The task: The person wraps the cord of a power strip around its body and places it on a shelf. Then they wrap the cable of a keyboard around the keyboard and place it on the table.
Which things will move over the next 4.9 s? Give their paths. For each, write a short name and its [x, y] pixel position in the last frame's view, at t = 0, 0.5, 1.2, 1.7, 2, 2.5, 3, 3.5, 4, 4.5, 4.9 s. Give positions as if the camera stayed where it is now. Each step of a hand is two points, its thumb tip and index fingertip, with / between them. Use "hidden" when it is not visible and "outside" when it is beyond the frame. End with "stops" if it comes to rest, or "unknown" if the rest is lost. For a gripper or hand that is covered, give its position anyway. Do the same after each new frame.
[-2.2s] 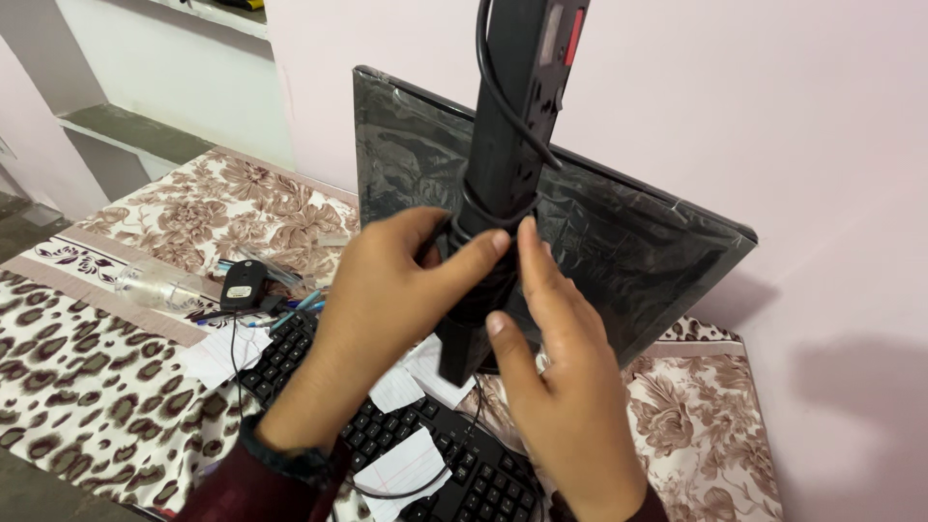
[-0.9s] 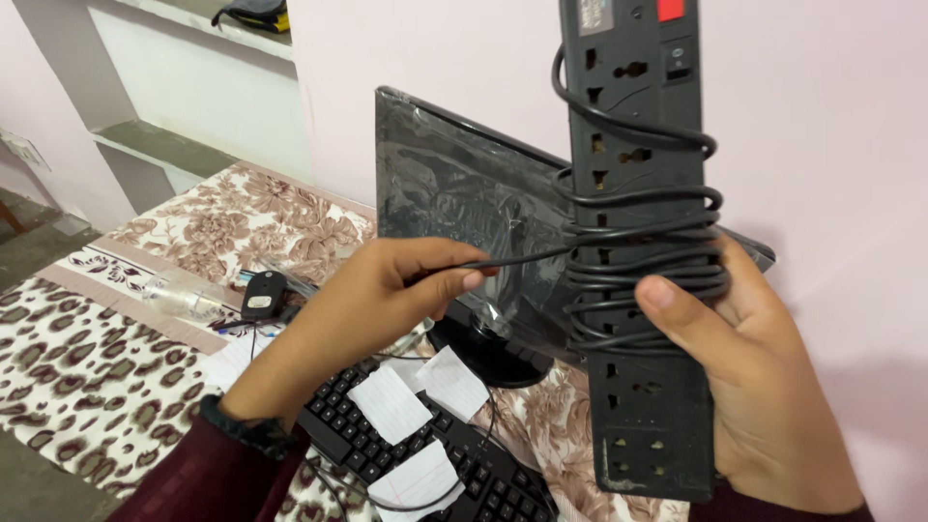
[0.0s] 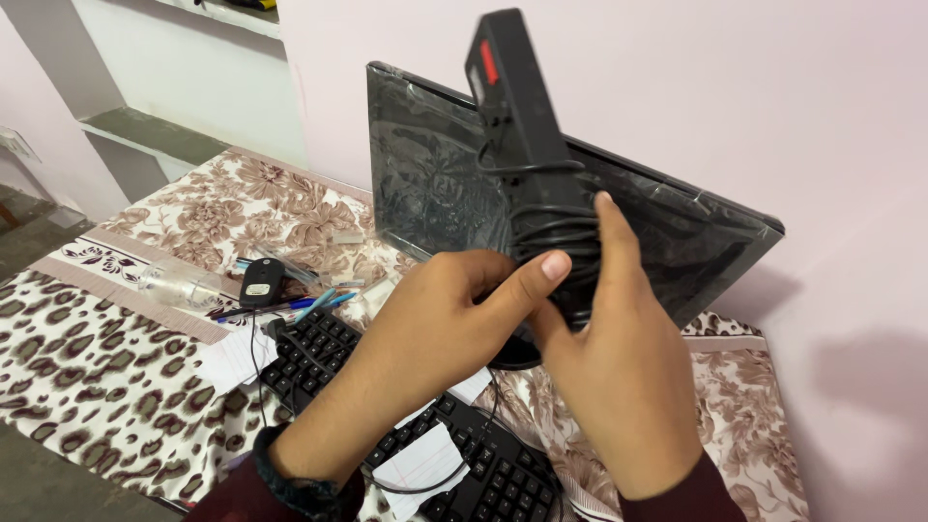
black power strip with cord: [548, 225] [510, 216] [590, 251] [706, 225] [779, 212] [774, 216] [706, 210] [631, 240] [642, 254] [599, 236] [530, 243]
left hand: [553, 264]/[506, 329] [502, 231]/[485, 290] [543, 264]/[568, 277] [503, 304]/[522, 291] [408, 313]/[421, 290] [370, 296]/[353, 242] [402, 333]/[412, 289] [544, 287]/[545, 321] [544, 270]/[534, 321] [596, 271]/[524, 329] [579, 251]/[539, 276]
right hand: [531, 297]/[615, 204] [545, 300]/[565, 208] [621, 262]/[586, 217] [712, 241]/[704, 213] [785, 226]/[765, 193] [767, 240]/[764, 205] [699, 250]/[709, 192] [622, 278]/[637, 205] [620, 274]/[644, 216] [555, 282]/[672, 215] [516, 351]/[599, 226]

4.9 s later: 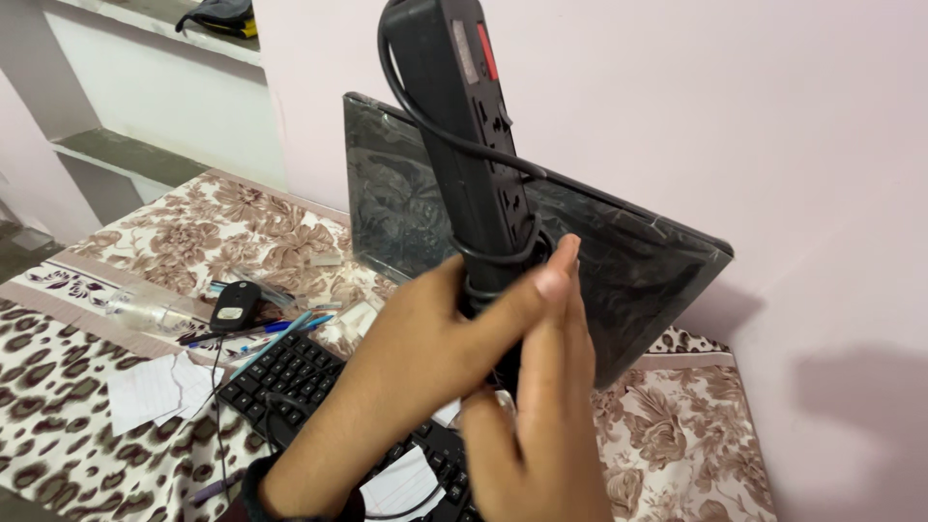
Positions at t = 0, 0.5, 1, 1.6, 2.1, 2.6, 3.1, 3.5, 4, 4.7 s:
black power strip with cord: [500, 268] [526, 295] [557, 278] [655, 228] [628, 220] [547, 229] [480, 236] [542, 290] [530, 289] [571, 287]
left hand: [545, 276]/[512, 298] [526, 344]/[549, 320] [523, 301]/[483, 327] [514, 301]/[512, 331] [575, 290]/[566, 304] [546, 257]/[535, 305] [524, 243]/[528, 270] [506, 299]/[544, 331] [466, 257]/[478, 265] [427, 332]/[417, 323]
right hand: [487, 373]/[562, 253] [594, 350]/[535, 261] [564, 307]/[565, 264] [652, 259]/[662, 223] [588, 264]/[673, 194] [559, 281]/[647, 165] [533, 324]/[570, 208] [586, 401]/[575, 208] [520, 318]/[529, 252] [550, 324]/[590, 246]

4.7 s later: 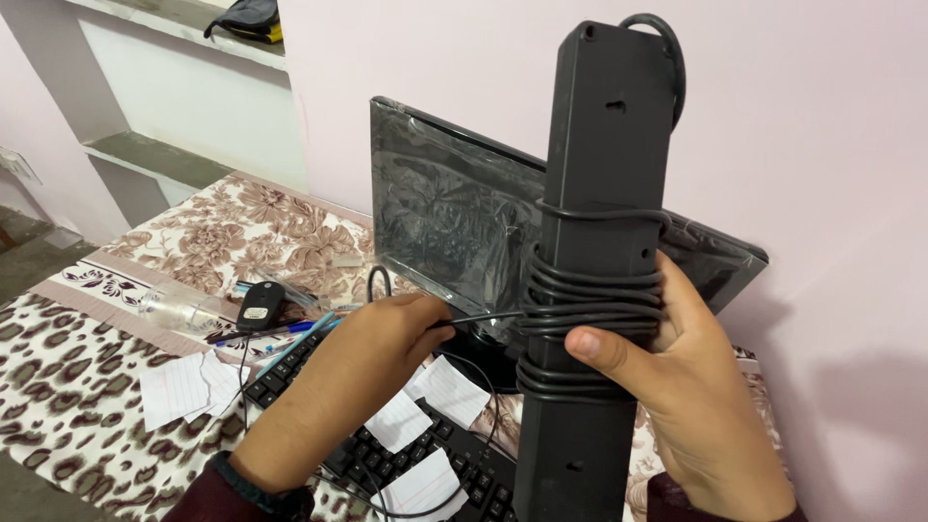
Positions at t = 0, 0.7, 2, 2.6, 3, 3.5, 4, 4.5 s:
black power strip with cord: [594, 290] [637, 281] [677, 292] [615, 286] [565, 298] [569, 311] [516, 297] [451, 269]
left hand: [448, 334]/[439, 325] [318, 292]/[338, 270] [316, 289]/[324, 275] [335, 377]/[364, 290] [482, 363]/[500, 318] [475, 329]/[468, 363] [501, 300]/[466, 352] [483, 257]/[473, 268]
right hand: [575, 327]/[613, 249] [621, 315]/[643, 244] [639, 336]/[687, 263] [574, 344]/[637, 244] [528, 365]/[589, 254] [536, 358]/[579, 253] [475, 334]/[588, 238] [434, 355]/[520, 232]

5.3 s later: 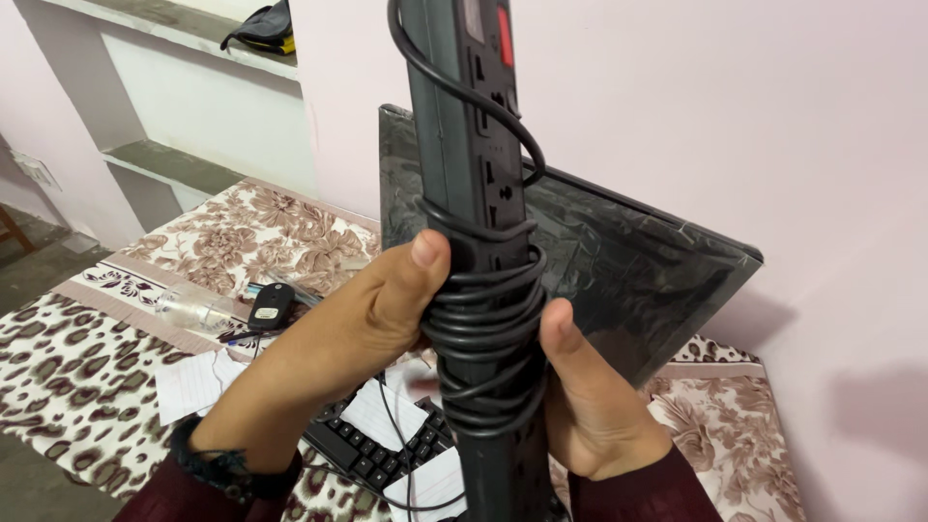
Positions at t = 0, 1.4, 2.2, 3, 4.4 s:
black power strip with cord: [486, 276] [524, 270] [487, 255] [470, 264] [545, 281]
left hand: [431, 232]/[479, 317] [447, 261]/[441, 293] [477, 231]/[440, 293] [438, 241]/[472, 277] [438, 296]/[447, 323]
right hand: [573, 306]/[468, 311] [524, 286]/[552, 247] [444, 326]/[560, 217] [547, 286]/[518, 221] [544, 304]/[571, 233]

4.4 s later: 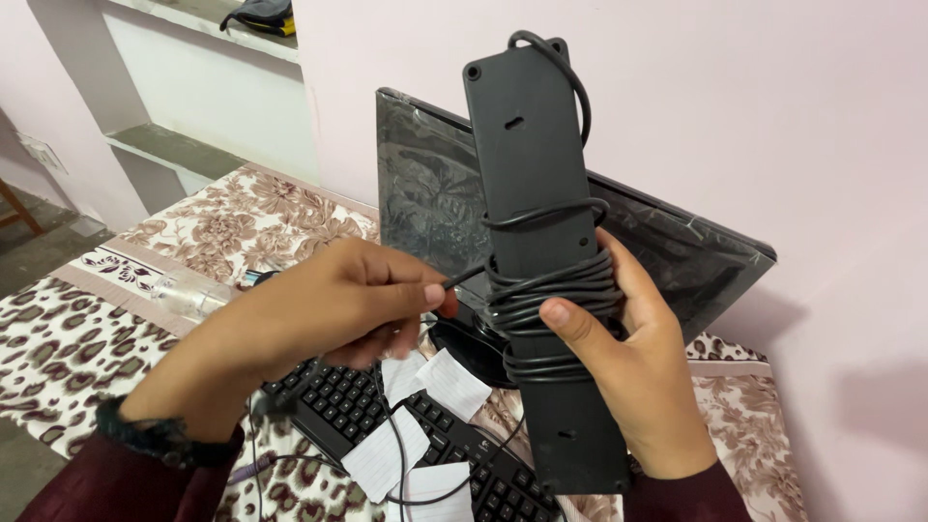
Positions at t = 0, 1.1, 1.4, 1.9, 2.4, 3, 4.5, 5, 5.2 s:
black power strip with cord: [548, 276] [473, 280] [451, 261] [516, 294] [534, 289] [581, 271] [521, 305] [488, 344] [500, 323]
left hand: [438, 288]/[447, 316] [482, 257]/[480, 316] [456, 243]/[459, 274] [504, 311]/[508, 293] [518, 262]/[488, 246] [460, 282]/[474, 310] [510, 272]/[511, 276] [515, 294]/[513, 252] [423, 218]/[405, 210]
right hand: [546, 299]/[576, 228] [457, 335]/[509, 229] [444, 338]/[483, 225] [596, 311]/[530, 205] [557, 278]/[540, 238] [571, 266]/[588, 217] [488, 316]/[553, 233] [492, 293]/[525, 238] [517, 285]/[546, 233]

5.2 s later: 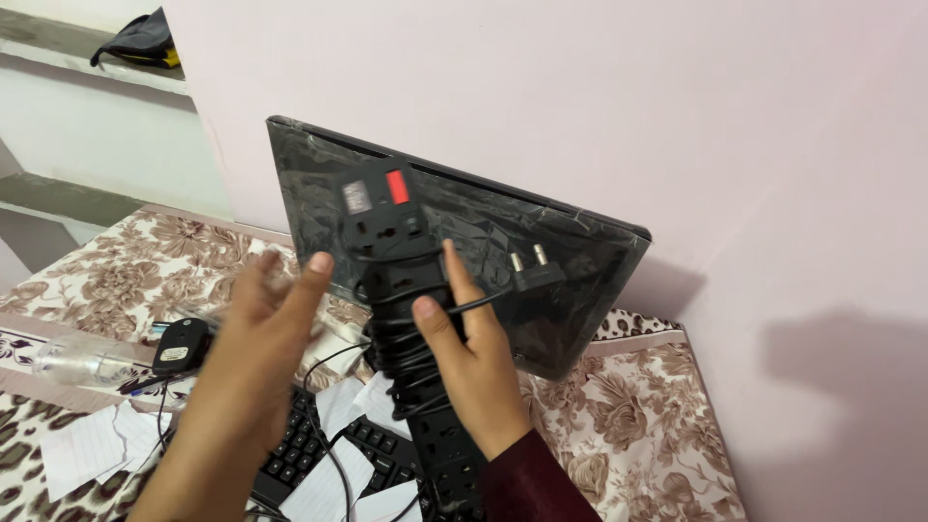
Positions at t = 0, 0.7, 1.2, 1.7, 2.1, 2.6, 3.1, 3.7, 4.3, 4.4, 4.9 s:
black power strip with cord: [415, 341] [356, 317] [341, 329] [345, 319] [364, 336] [367, 352] [313, 292] [285, 309] [173, 346] [112, 334] outside
left hand: [318, 248]/[306, 240] [261, 264]/[309, 250] [227, 272]/[298, 250] [233, 256]/[304, 237] [274, 275]/[341, 260] [277, 256]/[349, 256] [156, 222]/[244, 213] [116, 302]/[206, 269] outside/[76, 261] outside/[8, 262] unknown
right hand: [422, 301]/[451, 244] [432, 310]/[424, 298] [426, 349]/[445, 302] [443, 333]/[480, 304] [442, 349]/[442, 289] [421, 341]/[400, 327] [413, 393]/[431, 301] [334, 384]/[402, 294] [212, 449]/[350, 259] [145, 459]/[304, 243] outside

